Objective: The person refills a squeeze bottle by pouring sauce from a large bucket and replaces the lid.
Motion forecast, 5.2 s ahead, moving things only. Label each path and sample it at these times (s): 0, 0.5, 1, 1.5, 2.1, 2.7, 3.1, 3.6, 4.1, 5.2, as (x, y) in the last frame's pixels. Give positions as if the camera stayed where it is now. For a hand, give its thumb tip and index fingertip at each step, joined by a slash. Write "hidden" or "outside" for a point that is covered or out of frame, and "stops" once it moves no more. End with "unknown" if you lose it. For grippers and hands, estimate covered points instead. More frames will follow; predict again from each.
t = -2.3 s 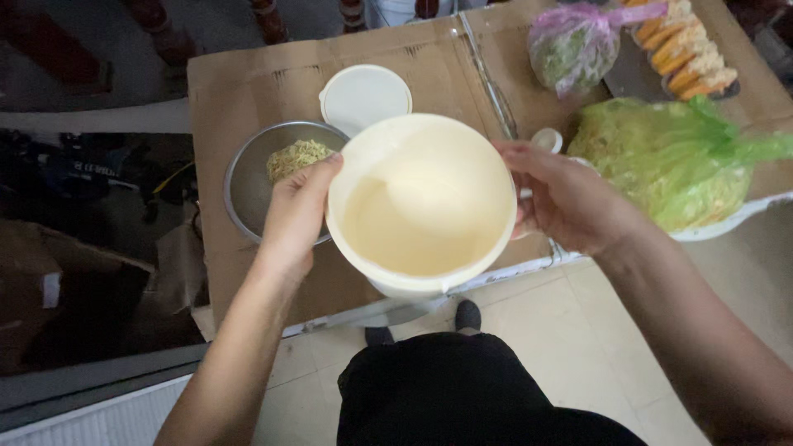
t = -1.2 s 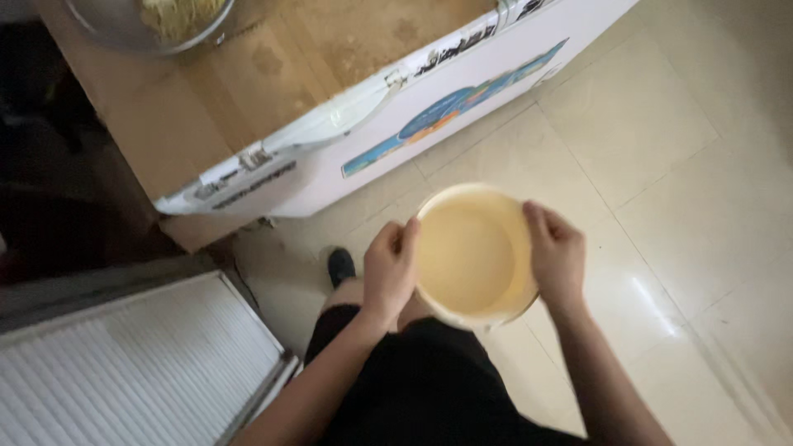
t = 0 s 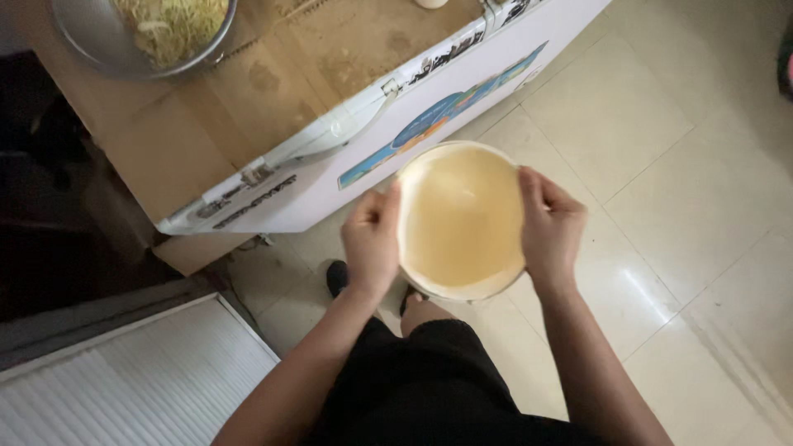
large cream plastic sauce bucket: (462, 223) (452, 221) (461, 195) (486, 209) (493, 207) (489, 219) (553, 155) (695, 44) (792, 28) outside
left hand: (395, 191)/(394, 225) (389, 182)/(394, 213) (387, 170)/(388, 208) (405, 209)/(417, 249) (415, 225)/(426, 266) (418, 242)/(404, 249) (499, 299)/(419, 205) (542, 235)/(501, 159) (593, 216)/(551, 141) (603, 208)/(584, 129)
right hand: (520, 180)/(514, 181) (525, 161)/(517, 165) (517, 141)/(506, 149) (532, 121)/(520, 124) (535, 114)/(519, 107) (555, 131)/(523, 140) (729, 110)/(614, 50) outside outside outside

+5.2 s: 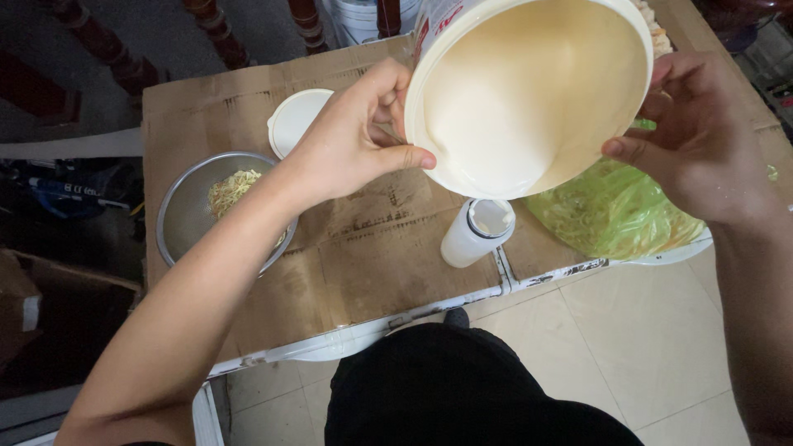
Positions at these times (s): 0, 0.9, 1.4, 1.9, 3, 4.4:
right hand: (610, 143)/(635, 80) (624, 140)/(651, 77) (617, 133)/(640, 69) (619, 127)/(643, 63) (621, 119)/(647, 46) (622, 106)/(654, 38)

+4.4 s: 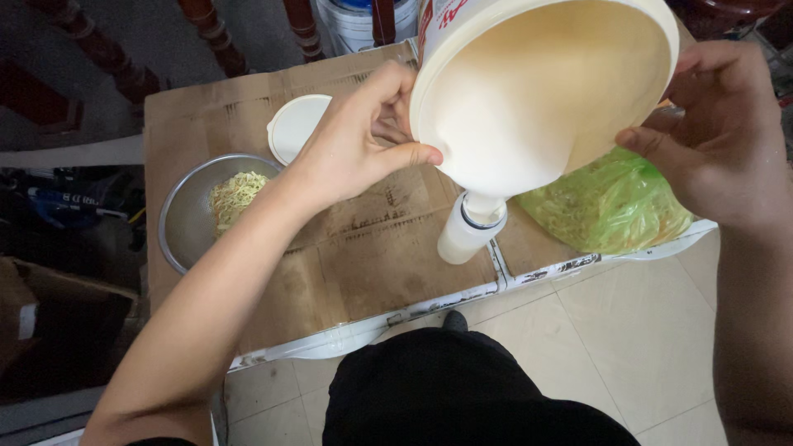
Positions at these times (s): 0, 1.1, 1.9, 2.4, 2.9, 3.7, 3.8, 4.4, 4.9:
large cream plastic sauce bucket: (541, 82) (530, 77) (504, 85) (474, 103) (440, 114) (367, 40) (357, 36) outside outside
left hand: (440, 160)/(422, 100) (431, 153)/(410, 94) (422, 161)/(402, 106) (418, 158)/(396, 110) (385, 160)/(372, 137) (371, 174)/(347, 155) (372, 172)/(350, 155) (371, 156)/(346, 138) (389, 153)/(360, 134)
right hand: (626, 122)/(661, 56) (619, 108)/(655, 47) (594, 118)/(614, 53) (564, 112)/(556, 67) (523, 102)/(512, 82) (484, 168)/(487, 129) (478, 176)/(484, 135) (417, 199)/(446, 151) (428, 201)/(446, 162)

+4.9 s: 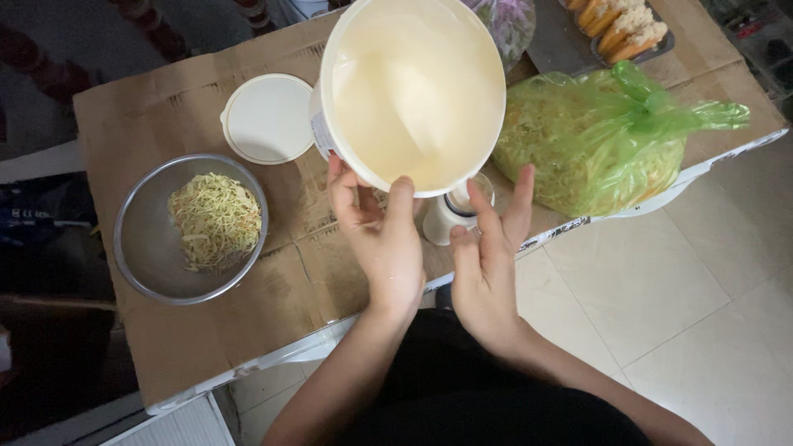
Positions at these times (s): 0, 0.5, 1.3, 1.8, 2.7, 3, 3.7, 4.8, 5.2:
large cream plastic sauce bucket: (410, 94) (433, 45) (452, 18) (405, 58) (386, 58) (409, 52) stops
white squeeze bottle: (451, 214) (451, 214) (451, 214) (451, 214) (459, 207) (471, 206) (437, 187) (430, 181) (428, 181)
left hand: (408, 183)/(371, 165) (389, 164)/(362, 159) (401, 160)/(375, 147) (357, 169)/(331, 163) (331, 129)/(327, 136) (436, 237)/(394, 177) (464, 190)/(439, 147) (452, 200)/(424, 144) (451, 198)/(424, 147)
right hand: (458, 231)/(473, 183) (460, 235)/(471, 190) (491, 177)/(497, 151) (513, 201)/(490, 165) (464, 232)/(515, 151) (470, 220)/(532, 144) (453, 218)/(487, 138) (499, 174)/(480, 139) (481, 172)/(452, 138)

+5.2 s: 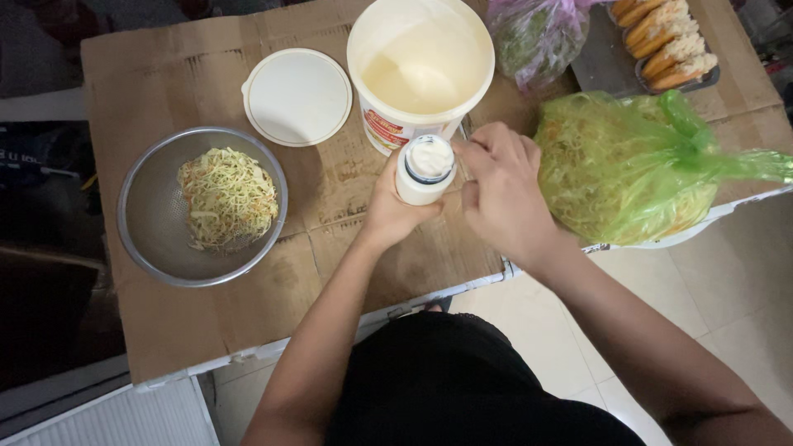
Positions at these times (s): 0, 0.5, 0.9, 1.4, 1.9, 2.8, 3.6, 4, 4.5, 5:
white squeeze bottle: (424, 173) (425, 166) (421, 163) (415, 158) (414, 154) (409, 152) (413, 152) (418, 154) (424, 146) (436, 158)
white nozzle bottle cap: (496, 142) (496, 142) (496, 142) (496, 142) (496, 142) (496, 142) (496, 142) (548, 124) (649, 158) (524, 165)
left hand: (442, 202)/(423, 144) (448, 198)/(425, 139) (440, 194)/(419, 134) (433, 187)/(412, 128) (433, 186)/(413, 128) (430, 183)/(407, 122) (433, 182)/(410, 123) (438, 183)/(417, 124) (439, 177)/(425, 114) (453, 182)/(437, 121)
right hand: (475, 187)/(452, 146) (452, 219)/(425, 198) (481, 175)/(437, 125) (505, 185)/(464, 156) (479, 206)/(449, 143) (474, 185)/(454, 128) (515, 150)/(532, 86) (496, 145)/(513, 75) (478, 164)/(499, 85) (459, 158)/(432, 84)

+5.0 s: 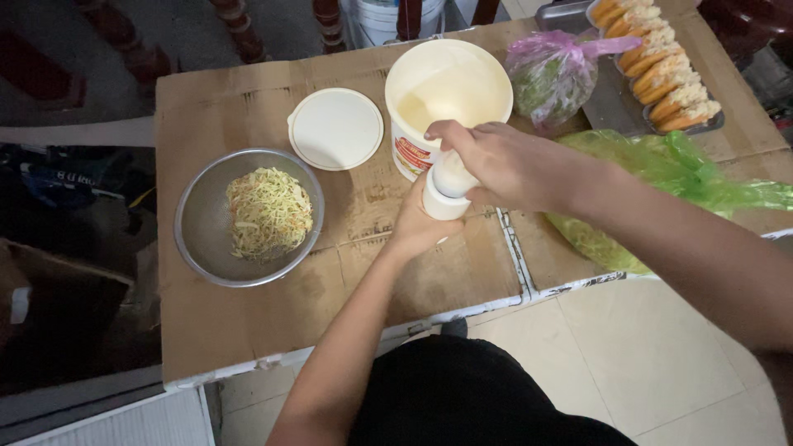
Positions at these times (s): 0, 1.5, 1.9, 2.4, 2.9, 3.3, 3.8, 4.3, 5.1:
white squeeze bottle: (445, 198) (449, 190) (452, 190) (445, 191) (449, 201) (452, 221) (451, 219) (454, 223) (451, 226)
white nozzle bottle cap: (455, 175) (461, 174) (468, 174) (456, 174) (465, 179) (465, 203) (470, 192) (463, 201) (469, 196)
left hand: (463, 220)/(447, 166) (471, 213)/(456, 163) (469, 214)/(454, 163) (464, 206)/(445, 158) (478, 219)/(460, 179) (459, 256)/(476, 195) (461, 241)/(449, 188) (469, 231)/(455, 198) (467, 232)/(454, 208)
right hand: (460, 194)/(431, 131) (454, 201)/(431, 114) (450, 209)/(448, 99) (442, 228)/(439, 105) (430, 186)/(474, 137) (447, 242)/(443, 140) (452, 232)/(496, 123) (434, 219)/(484, 150) (432, 224)/(461, 159)

